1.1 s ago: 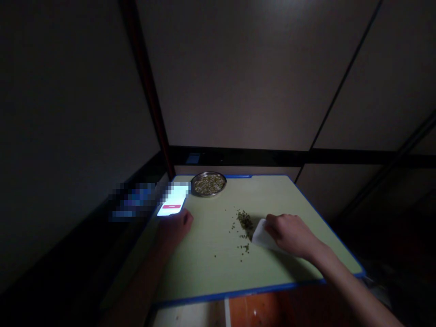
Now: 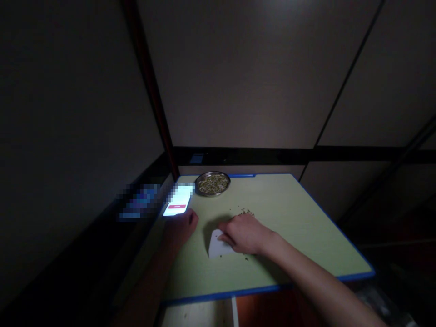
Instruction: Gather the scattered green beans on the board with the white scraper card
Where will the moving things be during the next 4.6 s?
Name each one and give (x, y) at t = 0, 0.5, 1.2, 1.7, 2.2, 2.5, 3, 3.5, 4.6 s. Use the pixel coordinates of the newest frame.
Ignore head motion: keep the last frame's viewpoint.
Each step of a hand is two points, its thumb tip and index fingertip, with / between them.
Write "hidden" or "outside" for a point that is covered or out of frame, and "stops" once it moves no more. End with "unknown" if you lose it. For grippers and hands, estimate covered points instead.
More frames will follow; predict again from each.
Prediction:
white scraper card: (219, 244) (230, 255) (209, 270) (230, 278) (247, 249) (243, 245) (247, 262) (254, 266) (261, 255)
right hand: (223, 239)/(225, 236) (232, 249)/(234, 247) (214, 268)/(214, 265) (234, 274)/(234, 280) (251, 242)/(252, 243) (245, 236)/(246, 234) (243, 252)/(241, 248) (246, 255)/(245, 252) (263, 246)/(263, 245)

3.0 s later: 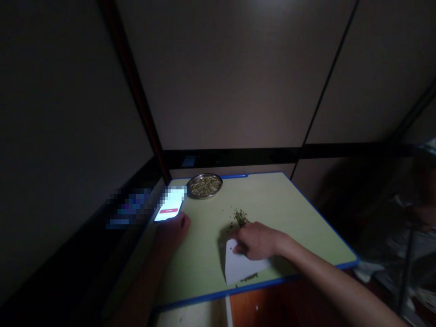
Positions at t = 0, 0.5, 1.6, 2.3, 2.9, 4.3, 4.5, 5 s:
white scraper card: (243, 262) (250, 265) (257, 254) (258, 267) (285, 230) (252, 218) (249, 218) (239, 218)
pile of green beans: (240, 219) (240, 219) (240, 219) (240, 219) (240, 219) (237, 217) (236, 220) (230, 226)
right hand: (239, 252)/(237, 249) (242, 255)/(241, 252) (258, 245)/(259, 243) (255, 257)/(253, 255) (281, 212)/(282, 214) (252, 202)/(253, 202) (249, 202)/(249, 201) (240, 201)/(240, 200)

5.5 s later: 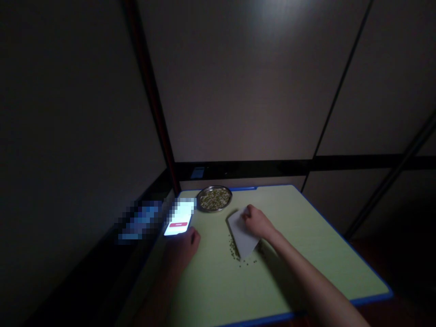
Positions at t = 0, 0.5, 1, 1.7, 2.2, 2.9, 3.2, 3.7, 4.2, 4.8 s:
white scraper card: (243, 235) (248, 245) (247, 246) (243, 239) (241, 225) (249, 223) (240, 221) (247, 219) (251, 220) (251, 235)
pile of green beans: (234, 249) (231, 250) (230, 251) (256, 254) (252, 248) stops
right hand: (246, 216)/(247, 215) (250, 228)/(249, 224) (250, 228)/(249, 225) (248, 221)/(247, 218) (249, 212)/(249, 209) (254, 210)/(254, 207) (246, 209)/(247, 206) (254, 206)/(255, 204) (257, 209)/(257, 205) (258, 220)/(257, 215)

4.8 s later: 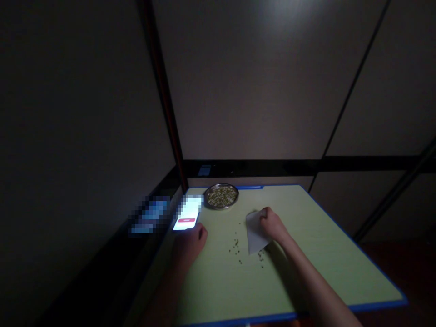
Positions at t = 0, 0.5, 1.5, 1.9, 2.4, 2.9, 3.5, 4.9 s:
white scraper card: (257, 233) (251, 225) (231, 256) (222, 238) (220, 258) (217, 285) (248, 283) (270, 238)
left hand: (203, 230)/(201, 236) (203, 230)/(201, 236) (192, 224)/(193, 232) (152, 260)/(155, 265) (139, 276)/(144, 282) (160, 270)/(160, 283) (162, 270)/(161, 283) (164, 269)/(164, 277)
right hand: (264, 219)/(263, 214) (246, 210)/(249, 208) (223, 241)/(227, 234) (210, 230)/(212, 229) (200, 256)/(182, 265) (232, 290)/(210, 312) (264, 295)/(252, 318) (286, 234)/(276, 236)

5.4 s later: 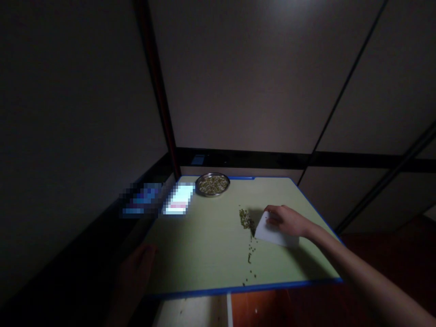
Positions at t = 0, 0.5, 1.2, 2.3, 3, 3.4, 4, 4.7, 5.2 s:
white scraper card: (275, 232) (268, 233) (253, 245) (259, 264) (261, 264) (262, 267) (264, 268) (261, 281) (264, 291)
left hand: (155, 248)/(155, 256) (155, 249)/(155, 254) (155, 249)/(156, 256) (159, 250)/(159, 253) (159, 249)/(158, 252) (158, 249)/(159, 253) (161, 249)/(161, 253) (220, 252)/(226, 267) (251, 291)/(256, 275)
right hand: (270, 223)/(267, 221) (263, 225)/(258, 222) (247, 237)/(243, 235) (248, 254)/(246, 252) (249, 255)/(248, 253) (251, 256)/(250, 254) (258, 254)/(257, 251) (278, 271)/(281, 269) outside/(286, 304)

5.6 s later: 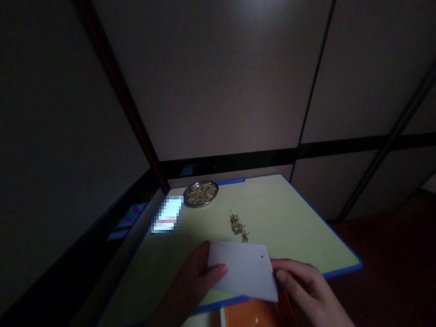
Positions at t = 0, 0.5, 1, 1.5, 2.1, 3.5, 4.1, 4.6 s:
white scraper card: (242, 270) (236, 252) (238, 234) (240, 232) (249, 231) (252, 240) (254, 240) (256, 239)
pile of green beans: (238, 226) (238, 226) (238, 226) (247, 238) (254, 242) (237, 217) stops
left hand: (229, 270)/(228, 261) (230, 243)/(229, 236) (234, 227)/(236, 219) (235, 225)/(238, 218) (247, 225)/(247, 217) (250, 234)/(251, 225) (252, 233)/(253, 227) (253, 233)/(254, 226)
right hand: (276, 277)/(265, 270) (278, 256)/(272, 239) (295, 240)/(291, 234) (296, 240)/(292, 237) stops

